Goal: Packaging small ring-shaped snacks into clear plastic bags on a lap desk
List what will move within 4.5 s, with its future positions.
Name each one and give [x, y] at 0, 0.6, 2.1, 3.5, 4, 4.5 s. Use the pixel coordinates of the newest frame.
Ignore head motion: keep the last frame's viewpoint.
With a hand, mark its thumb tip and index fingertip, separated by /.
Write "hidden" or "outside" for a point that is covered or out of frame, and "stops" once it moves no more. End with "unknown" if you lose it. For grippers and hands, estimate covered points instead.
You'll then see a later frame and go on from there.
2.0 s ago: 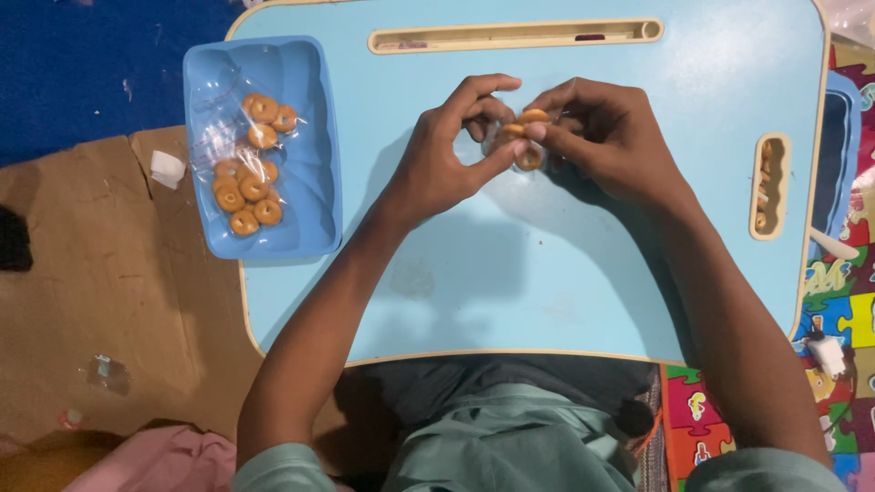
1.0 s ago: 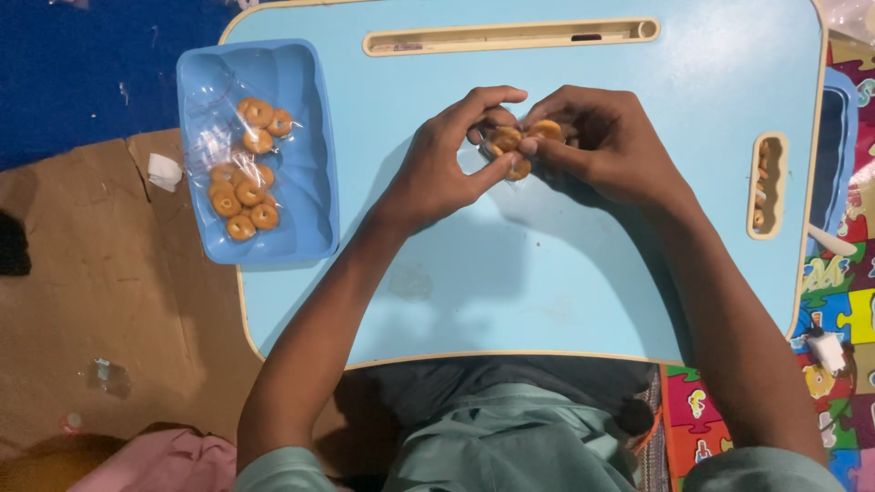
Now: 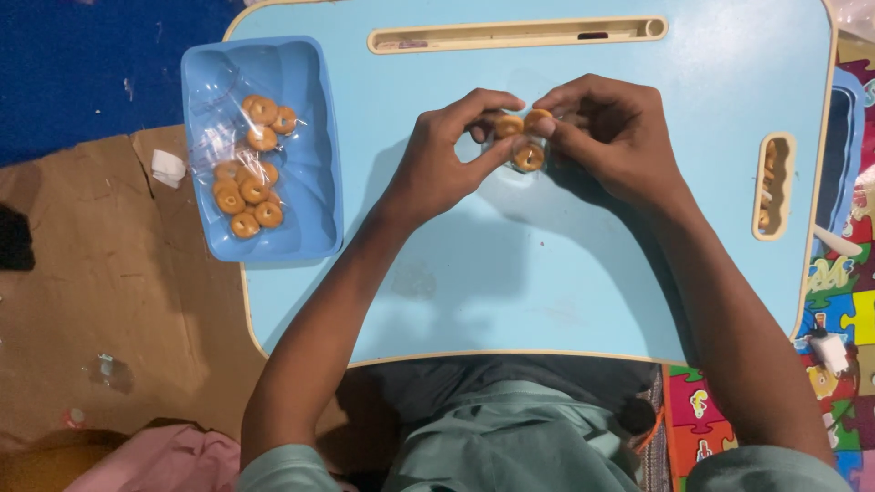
left hand: [524, 145]/[520, 111] [521, 135]/[511, 125] [514, 125]/[505, 120] [516, 128]/[513, 121] [501, 110]/[506, 102] [493, 111]/[506, 107]
right hand: [533, 127]/[535, 114] [530, 134]/[535, 113] [544, 121]/[547, 128] [543, 117]/[537, 96] [547, 108]/[539, 98] [572, 95]/[557, 100]

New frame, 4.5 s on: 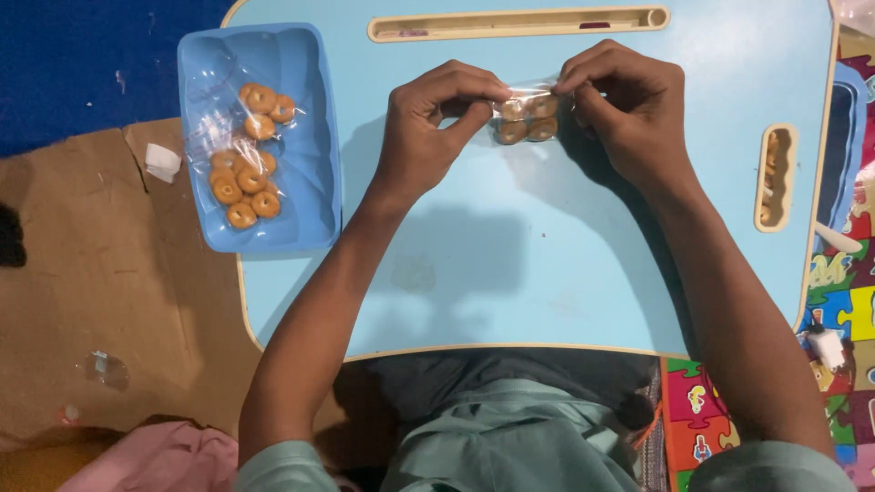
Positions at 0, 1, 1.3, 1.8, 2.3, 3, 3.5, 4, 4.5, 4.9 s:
clear bag of brown ring snacks: [264, 108] [264, 108] [264, 108] [264, 108] [264, 108] [264, 108] [248, 109] [250, 86] [527, 123] [525, 117]
left hand: [494, 102]/[507, 97] [513, 109]/[510, 103] [528, 131]/[513, 113] [511, 120]/[519, 119] [500, 108]/[506, 67] [447, 68]/[441, 41] [440, 86]/[455, 70] [448, 77]/[452, 46] [509, 120]/[514, 92] [512, 104]/[526, 93]
right hand: [574, 86]/[558, 91] [534, 114]/[540, 96] [533, 126]/[525, 121] [543, 127]/[528, 121] [560, 116]/[538, 95] [545, 90]/[557, 13] [254, 108]/[255, 67] [259, 94]/[264, 75] [526, 136]/[544, 83] [527, 129]/[534, 98]

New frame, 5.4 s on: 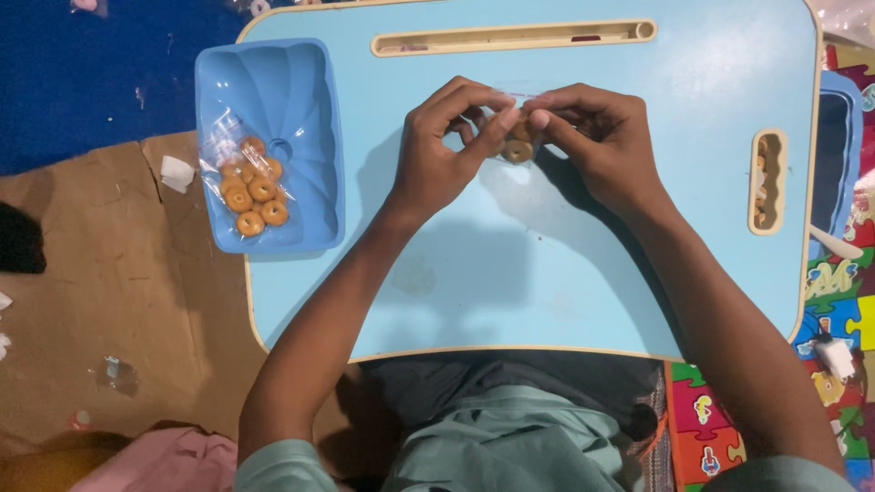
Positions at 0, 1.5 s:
clear bag of brown ring snacks: [515, 133] [512, 170]
left hand: [507, 112]/[512, 113] [515, 142]/[518, 126]
right hand: [534, 117]/[528, 109] [527, 131]/[525, 129]

